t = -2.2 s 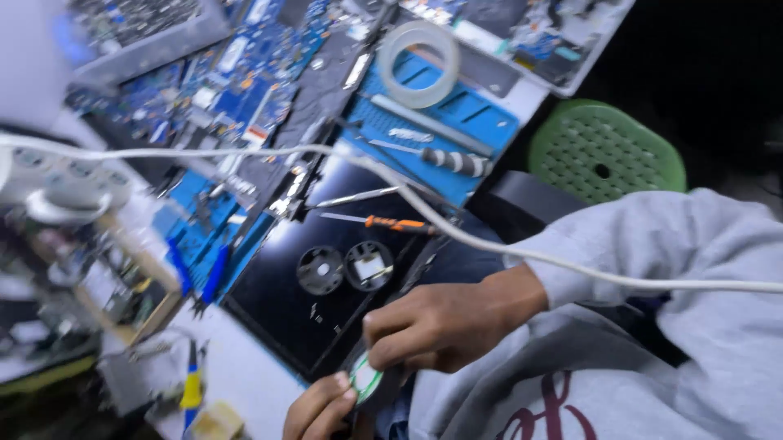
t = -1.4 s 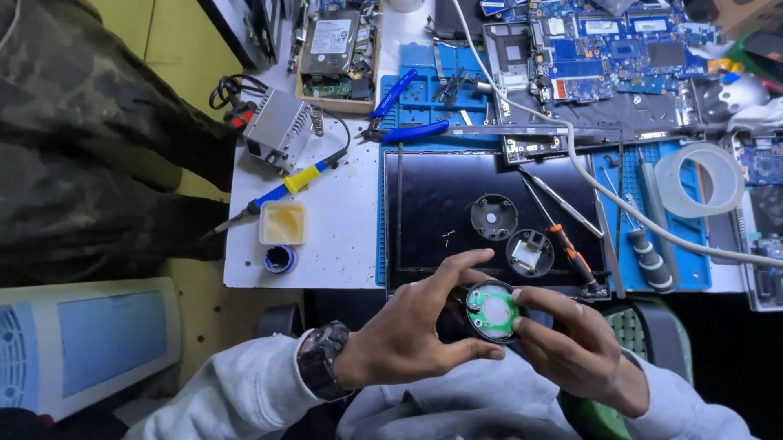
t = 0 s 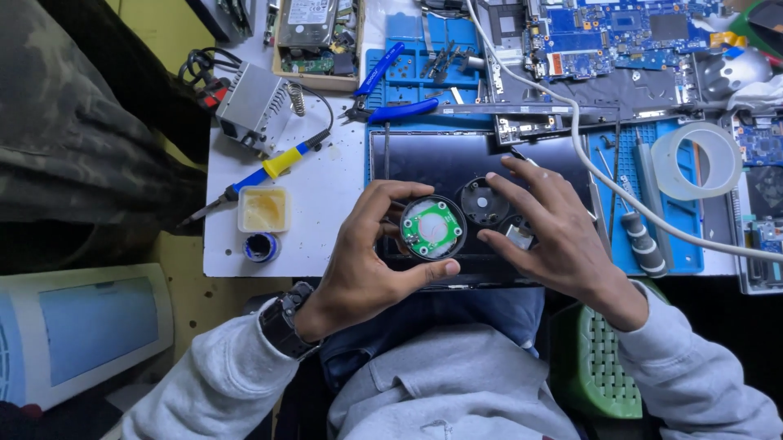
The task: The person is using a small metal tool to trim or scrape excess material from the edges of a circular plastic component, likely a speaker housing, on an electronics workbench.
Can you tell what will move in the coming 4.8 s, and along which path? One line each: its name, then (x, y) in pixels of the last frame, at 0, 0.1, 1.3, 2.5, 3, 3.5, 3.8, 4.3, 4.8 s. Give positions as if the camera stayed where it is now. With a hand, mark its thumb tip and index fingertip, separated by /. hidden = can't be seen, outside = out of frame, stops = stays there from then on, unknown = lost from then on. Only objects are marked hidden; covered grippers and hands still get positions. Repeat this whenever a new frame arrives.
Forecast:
black speaker housing half with green circuit board and red cone: (432, 229) (430, 229) (427, 224) (441, 235) (451, 249) (450, 260) (454, 265) (458, 269) (463, 270)
black speaker housing half with silver battery: (521, 236) (521, 237) (573, 219) (569, 225) (558, 240) (538, 260) (524, 268) (515, 275) (507, 275)
left hand: (455, 266)/(433, 194) (452, 267)/(431, 194) (451, 261)/(428, 190) (460, 273)/(445, 199) (466, 290)/(445, 222) (472, 306)/(461, 224) (475, 305)/(467, 229) (480, 307)/(470, 232) (480, 299)/(474, 231)
right hand: (486, 235)/(491, 178) (498, 230)/(506, 178) (583, 231)/(556, 185) (608, 209)/(548, 178) (552, 276)/(536, 199) (524, 304)/(527, 219) (522, 306)/(519, 222) (513, 319)/(510, 236) (492, 324)/(496, 238)

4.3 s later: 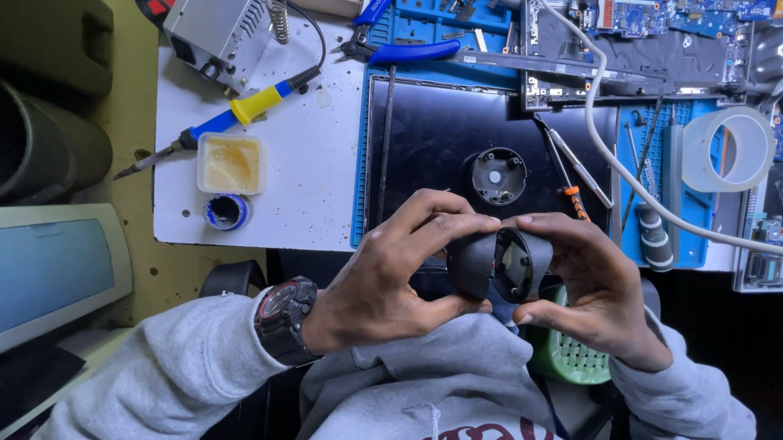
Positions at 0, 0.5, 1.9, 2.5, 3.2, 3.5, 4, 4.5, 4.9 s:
black speaker housing half with green circuit board and red cone: (472, 264) (477, 265) (489, 310) (489, 307) (480, 275) (479, 278) (477, 281) (473, 275) (483, 273)
black speaker housing half with silver battery: (522, 264) (515, 263) (547, 245) (535, 233) (526, 276) (523, 278) (517, 282) (507, 276) (524, 283)
left hand: (492, 310)/(495, 223) (492, 299)/(498, 221) (488, 342)/(522, 285) (487, 358)/(521, 269) (492, 336)/(500, 230) (493, 333)/(501, 236) (492, 330)/(504, 241) (493, 323)/(495, 233) (503, 317)/(511, 239)
right hand: (524, 322)/(531, 225) (499, 325)/(514, 225) (613, 230)/(542, 219) (523, 274)/(565, 200) (505, 317)/(537, 237) (500, 325)/(528, 238) (494, 321)/(518, 243) (484, 309)/(510, 236) (485, 311)/(508, 234)

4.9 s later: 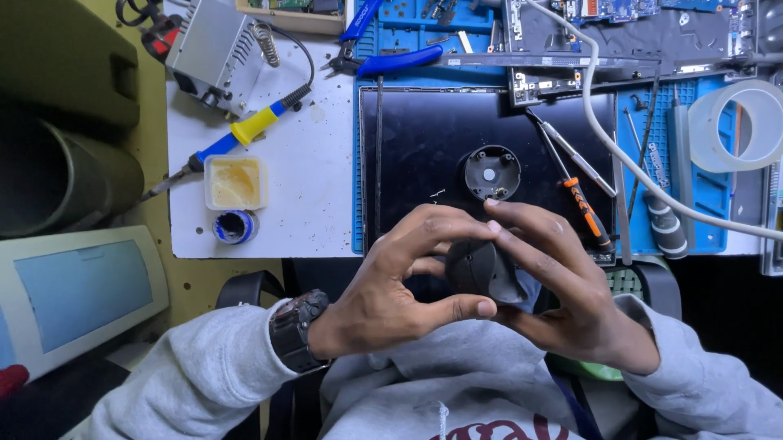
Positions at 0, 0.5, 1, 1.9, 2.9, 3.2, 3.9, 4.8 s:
black speaker housing half with green circuit board and red cone: (471, 269) (493, 284) (482, 285) (489, 281) (416, 176) (414, 179) (405, 181) (404, 176)
black speaker housing half with silver battery: (511, 276) (506, 259) (499, 261) hidden (426, 195) (421, 196) (414, 195) (408, 193)
silver scalpel: (576, 156) (576, 156) (576, 156) (576, 156) (576, 156) (576, 156) (576, 156) (591, 144)
left hand: (490, 310)/(493, 234) (492, 321)/(483, 226) (493, 324)/(490, 248) (500, 321)/(514, 241) (436, 191)/(449, 160) (444, 225)/(442, 161) (432, 217)/(430, 156) (434, 216)/(426, 150)
right hand: (480, 306)/(493, 229) (511, 317)/(512, 249) (493, 321)/(508, 240) (526, 292)/(481, 237) (570, 187)/(579, 167) (696, 150)/(697, 143) (674, 153)/(682, 161) (625, 156)/(604, 134)

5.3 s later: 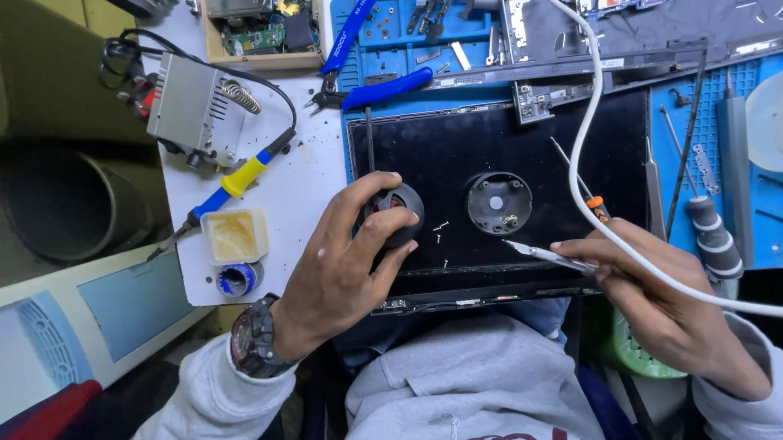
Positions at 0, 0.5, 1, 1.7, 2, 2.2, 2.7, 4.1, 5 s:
silver scalpel: (558, 258) (556, 288) outside (596, 294) (552, 272) (567, 263) hidden hidden (503, 249)
crumpled white tissue: hidden hidden hidden hidden hidden hidden outside (577, 350) (476, 262)
left hand: (412, 241)/(407, 219) (437, 255)/(427, 212) (443, 293)/(436, 263) (452, 307)/(441, 263) (424, 285)/(411, 243) (452, 302)/(452, 257) (478, 354)/(484, 308) outside/(542, 369) (496, 280)/(474, 255)
right hand: (600, 268)/(561, 247) (616, 310)/(571, 289) outside (612, 321)/(610, 292) (570, 301)/(557, 268) (580, 293)/(574, 262) outside (585, 379)/(568, 344) (521, 278)/(504, 263)

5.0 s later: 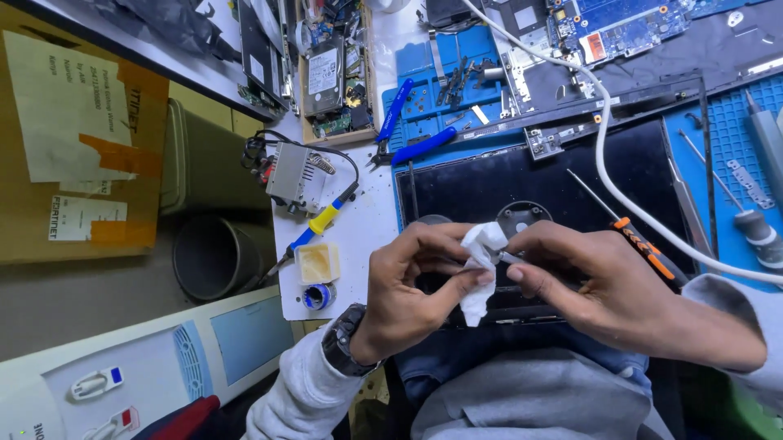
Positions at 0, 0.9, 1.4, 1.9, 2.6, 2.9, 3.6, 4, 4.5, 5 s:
black speaker housing half with green circuit board and red cone: (433, 225) (433, 225) (433, 225) (433, 225) (433, 225) (436, 241) (436, 259) (436, 260) (437, 262) (445, 268)
silver scalpel: (514, 260) (524, 272) (557, 281) (593, 283) (537, 258) (517, 253) (451, 247) (447, 248) (451, 250) (461, 248)
crumpled white tissue: (481, 266) (355, 233) (487, 290) (460, 256) (392, 236) (369, 229) stops
left hand: (489, 275)/(467, 254) (372, 224)/(351, 214) (500, 291)/(485, 273) (454, 269)/(455, 268) (429, 269)/(413, 195) (460, 271)/(437, 201) (445, 298)/(430, 217) (437, 297)/(426, 215) (434, 296)/(431, 222) (432, 284)/(437, 219)
right hand: (514, 275)/(504, 267) (529, 291)/(516, 271) (509, 312)/(517, 281) (531, 299)/(549, 291) (527, 279)/(510, 250) (521, 279)/(487, 236) (468, 250)/(450, 239) (463, 247)/(447, 241) (474, 252)/(450, 239) (481, 254)/(462, 238)

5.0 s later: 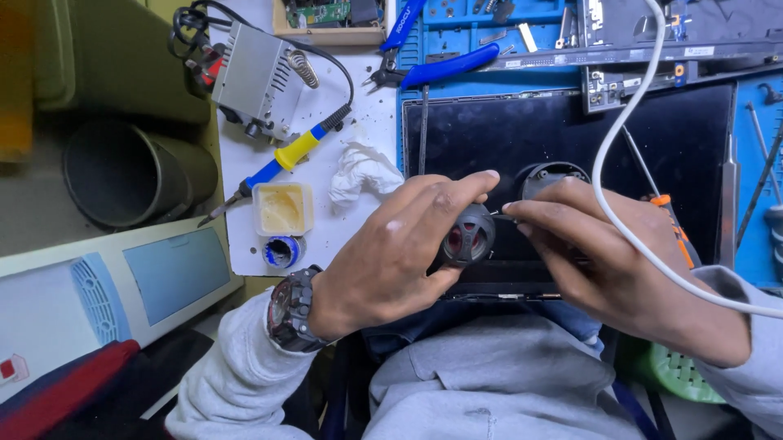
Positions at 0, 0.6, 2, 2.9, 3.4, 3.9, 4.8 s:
black speaker housing half with green circuit board and red cone: (466, 236) (477, 240) (486, 230) (456, 246) stops
silver scalpel: (503, 216) (508, 228) (516, 242) (494, 245) (492, 251) (497, 239) (488, 253)
left hand: (449, 255)/(492, 177) (468, 231)/(496, 192) (493, 273)/(484, 212) (463, 289)/(487, 196) (466, 291)/(483, 207) (465, 291)/(485, 209) (467, 289)/(479, 214)
right hand: (528, 227)/(509, 205) (533, 248)/(512, 219) (529, 259)/(519, 239) (531, 247)/(502, 236) (534, 245)/(499, 243) (525, 243)/(507, 235) (505, 262)/(496, 246)

